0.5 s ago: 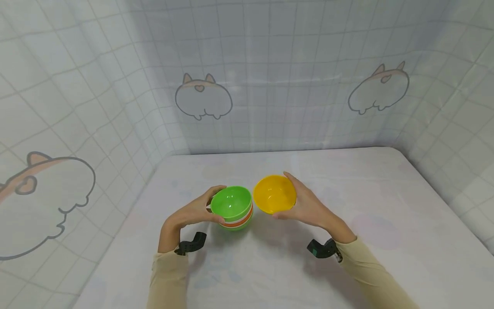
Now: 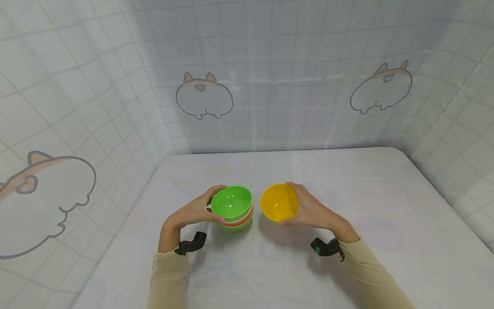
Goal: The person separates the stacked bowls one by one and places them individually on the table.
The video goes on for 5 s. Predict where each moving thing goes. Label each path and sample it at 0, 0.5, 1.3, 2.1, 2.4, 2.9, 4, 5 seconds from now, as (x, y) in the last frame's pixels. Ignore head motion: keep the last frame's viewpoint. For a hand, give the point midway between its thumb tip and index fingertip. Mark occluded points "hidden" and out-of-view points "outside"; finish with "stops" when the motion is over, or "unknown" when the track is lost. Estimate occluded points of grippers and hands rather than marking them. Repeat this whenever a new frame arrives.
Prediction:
yellow bowl: (280, 203) (283, 210) (282, 214) stops
right hand: (278, 204) (281, 210) (281, 213) (280, 213) (281, 213) (278, 204) (244, 201) (227, 210)

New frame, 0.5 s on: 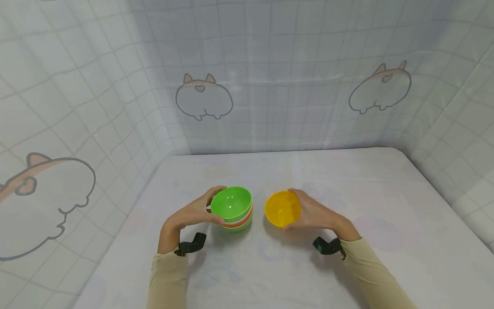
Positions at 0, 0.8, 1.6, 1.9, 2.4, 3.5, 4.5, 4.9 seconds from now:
right hand: (281, 210) (281, 214) (281, 213) (281, 213) (278, 204) (244, 201) (227, 211) (226, 209)

